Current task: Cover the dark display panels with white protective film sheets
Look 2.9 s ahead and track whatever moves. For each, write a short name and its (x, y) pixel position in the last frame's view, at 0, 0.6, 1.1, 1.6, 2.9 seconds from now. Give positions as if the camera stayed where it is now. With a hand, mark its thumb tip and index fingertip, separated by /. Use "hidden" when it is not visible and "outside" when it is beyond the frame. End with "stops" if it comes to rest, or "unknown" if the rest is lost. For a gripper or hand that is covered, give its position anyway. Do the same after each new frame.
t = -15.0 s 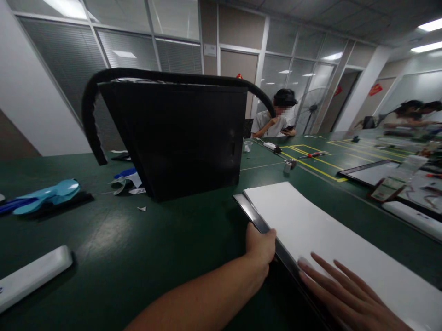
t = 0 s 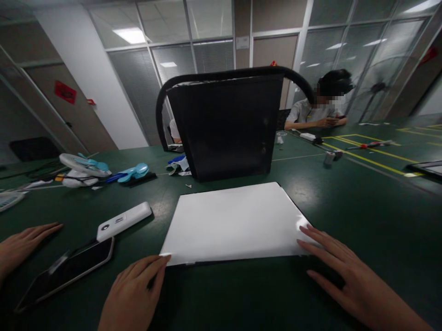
left hand: (164, 268)/(168, 259) (169, 269)/(172, 261) (172, 270)/(177, 255) stops
right hand: (313, 273)/(299, 243) (311, 265)/(296, 248) stops

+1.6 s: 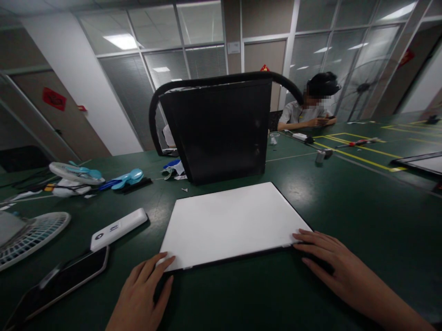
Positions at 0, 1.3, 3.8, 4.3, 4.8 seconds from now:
black-framed display panel: (231, 225) (231, 225) (357, 253) (354, 239) (324, 247)
opaque white film sheet: (231, 222) (231, 222) (360, 251) (363, 234) (378, 228)
translucent glossy film sheet: (231, 223) (231, 223) (355, 253) (360, 236) (375, 229)
left hand: (169, 277)/(174, 258) (170, 277)/(174, 258) (296, 247)/(292, 230) (298, 213)/(292, 212) (298, 207)/(293, 208)

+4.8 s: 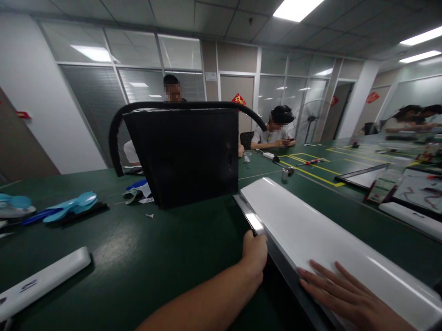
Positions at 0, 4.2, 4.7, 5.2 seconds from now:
black-framed display panel: (290, 271) (193, 275) stops
opaque white film sheet: (328, 246) (327, 229) stops
translucent glossy film sheet: (328, 246) hidden hidden (253, 250)
left hand: (267, 228)/(264, 229) outside/(107, 323) outside/(107, 326) outside/(56, 326)

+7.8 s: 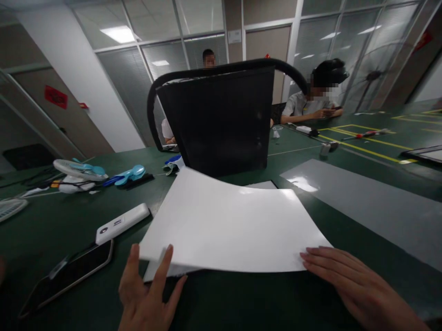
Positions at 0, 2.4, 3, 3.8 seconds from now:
translucent glossy film sheet: (369, 204) (322, 211) (241, 224) (228, 225)
right hand: (342, 280)/(309, 265) (333, 276)/(309, 252) (317, 269)/(297, 268) (307, 265)/(293, 246)

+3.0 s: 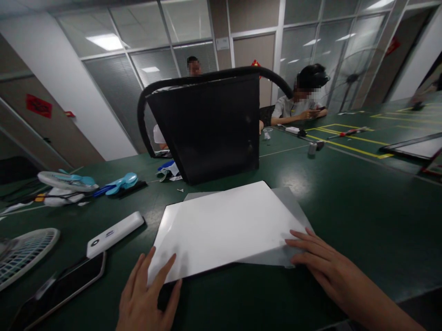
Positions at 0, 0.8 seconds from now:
translucent glossy film sheet: (235, 225) (222, 227)
right hand: (308, 263)/(290, 263) (299, 260)/(286, 243)

